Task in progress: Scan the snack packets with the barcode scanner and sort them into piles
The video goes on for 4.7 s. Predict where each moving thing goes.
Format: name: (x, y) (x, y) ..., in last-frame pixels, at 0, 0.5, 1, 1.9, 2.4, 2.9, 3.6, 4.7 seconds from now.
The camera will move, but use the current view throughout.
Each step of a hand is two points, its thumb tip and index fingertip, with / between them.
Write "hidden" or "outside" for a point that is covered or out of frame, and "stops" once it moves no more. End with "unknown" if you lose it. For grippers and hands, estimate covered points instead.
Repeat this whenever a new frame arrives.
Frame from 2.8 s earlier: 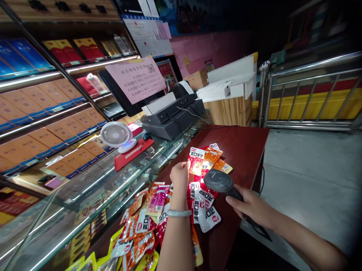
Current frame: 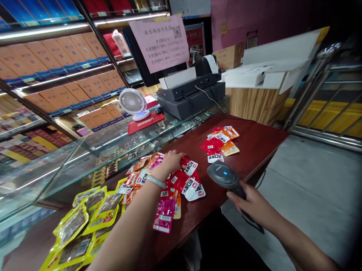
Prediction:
dark gray barcode scanner: hidden (221, 179) (222, 181) (222, 186) (214, 183) (216, 183) (219, 183) (212, 177)
red and white snack packet: (188, 166) (193, 153) (199, 145) (199, 141) stops
red and white snack packet: (180, 181) (180, 181) (183, 179) (188, 174) (199, 161) (211, 154) (211, 154) hidden
red and white snack packet: (193, 188) (193, 188) (193, 188) (193, 188) (193, 188) (193, 188) (195, 167) (212, 157)
magenta snack packet: (157, 162) (157, 162) (157, 162) (157, 162) (157, 162) (157, 162) (157, 162) (164, 155)
left hand: (185, 168)/(185, 157) (190, 150)/(189, 151) (198, 147)/(196, 143) (183, 164)/(179, 165) (194, 152)/(190, 159) (202, 172)/(194, 163) (190, 159)/(190, 163) (166, 154)/(162, 154)

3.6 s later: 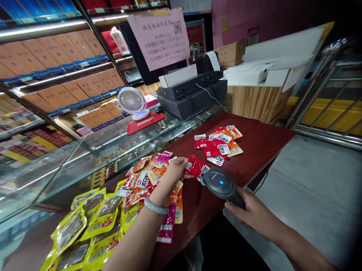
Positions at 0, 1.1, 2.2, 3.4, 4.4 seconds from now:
dark gray barcode scanner: (223, 186) (215, 180) (204, 173) (198, 188) hidden
red and white snack packet: (197, 169) (214, 158) stops
magenta snack packet: (162, 159) (164, 156) (183, 149) (201, 142) (201, 142)
orange snack packet: hidden hidden (156, 161) (161, 165) (191, 152)
left hand: (191, 160)/(191, 165) (166, 155)/(162, 154) (185, 145)/(182, 147) (159, 170)/(155, 167) (177, 146)/(178, 143)
right hand: (223, 201)/(217, 188) (215, 195)/(211, 185) (204, 186)/(203, 180) (199, 203)/(196, 192) unknown

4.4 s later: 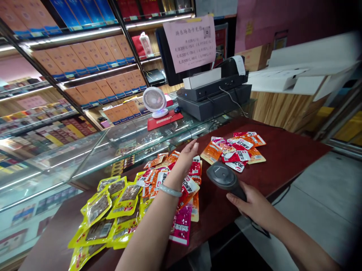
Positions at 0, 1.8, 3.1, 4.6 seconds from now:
dark gray barcode scanner: hidden (229, 179) (233, 179) (219, 182)
orange snack packet: hidden (200, 167) (214, 162) (214, 162)
left hand: (198, 146)/(198, 142) (207, 142)/(204, 142) (206, 157)/(202, 149) unknown

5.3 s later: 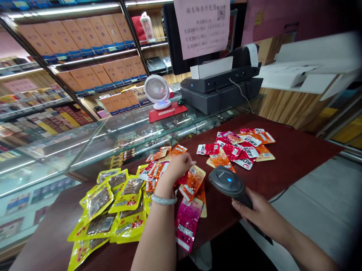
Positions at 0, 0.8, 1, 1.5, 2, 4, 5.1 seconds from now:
dark gray barcode scanner: (230, 184) (221, 180) (225, 180) (230, 180) (230, 180) (249, 173) (268, 170)
orange snack packet: (192, 181) (204, 154) (218, 160) (218, 160) (218, 160) hidden hidden
orange snack packet: (201, 201) (201, 201) (201, 201) (202, 178) (196, 162) hidden hidden
magenta snack packet: (188, 223) (188, 223) (188, 223) (188, 223) (188, 223) hidden (239, 136)
left hand: (195, 162)/(191, 165) (197, 149)/(195, 153) (203, 163)/(200, 160) (197, 163)/(195, 164) (183, 151)/(183, 153) unknown
right hand: (231, 200)/(233, 203) (220, 195)/(221, 195) (224, 193)/(223, 191) (230, 195)/(232, 197) (229, 194)/(232, 197) (255, 182)/(253, 185) (272, 185)/(268, 183)

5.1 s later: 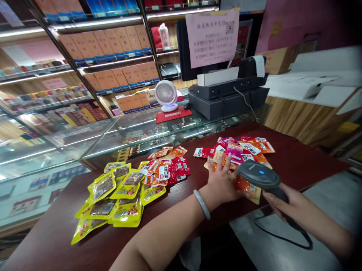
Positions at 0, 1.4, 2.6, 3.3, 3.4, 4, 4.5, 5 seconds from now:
dark gray barcode scanner: (262, 178) (203, 138) (206, 145) (204, 148) (203, 149) stops
orange snack packet: (177, 152) (180, 150) (177, 147) (168, 151) stops
red and white snack packet: (182, 165) (182, 165) (182, 165) (182, 165) (181, 163) (183, 160) (190, 162) (199, 166)
left hand: (248, 188)/(243, 162) (183, 153)/(179, 149) (173, 147)/(173, 149) (179, 171)/(173, 165) (180, 169)/(173, 165) (176, 156)/(174, 157) (187, 154)/(187, 149) (187, 165)/(177, 161)
right hand: (263, 193)/(262, 192) (205, 146)/(211, 151) (207, 154)/(207, 153) (206, 154)/(212, 157) (205, 156)/(211, 158) stops

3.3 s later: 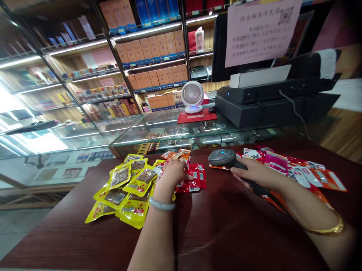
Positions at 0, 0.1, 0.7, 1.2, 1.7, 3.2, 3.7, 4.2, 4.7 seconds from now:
red and white snack packet: (196, 172) (196, 171) (198, 169) (207, 174) (218, 183) (218, 183) (218, 183) (218, 183) hidden
red and white snack packet: hidden hidden hidden hidden (198, 171) (218, 179) stops
red and white snack packet: hidden hidden hidden hidden hidden (197, 161) (201, 159) (204, 167) hidden
red and white snack packet: hidden hidden (193, 184) (193, 184) (193, 184) (193, 184) (193, 184) (194, 184) (195, 166)
left hand: (191, 178)/(186, 170) (193, 177)/(186, 169) (191, 161)/(189, 162) (204, 161)/(204, 155) (201, 174)/(191, 166) (197, 167)/(190, 159) (201, 160)/(197, 153) (197, 183)/(194, 176) (184, 153)/(182, 158)

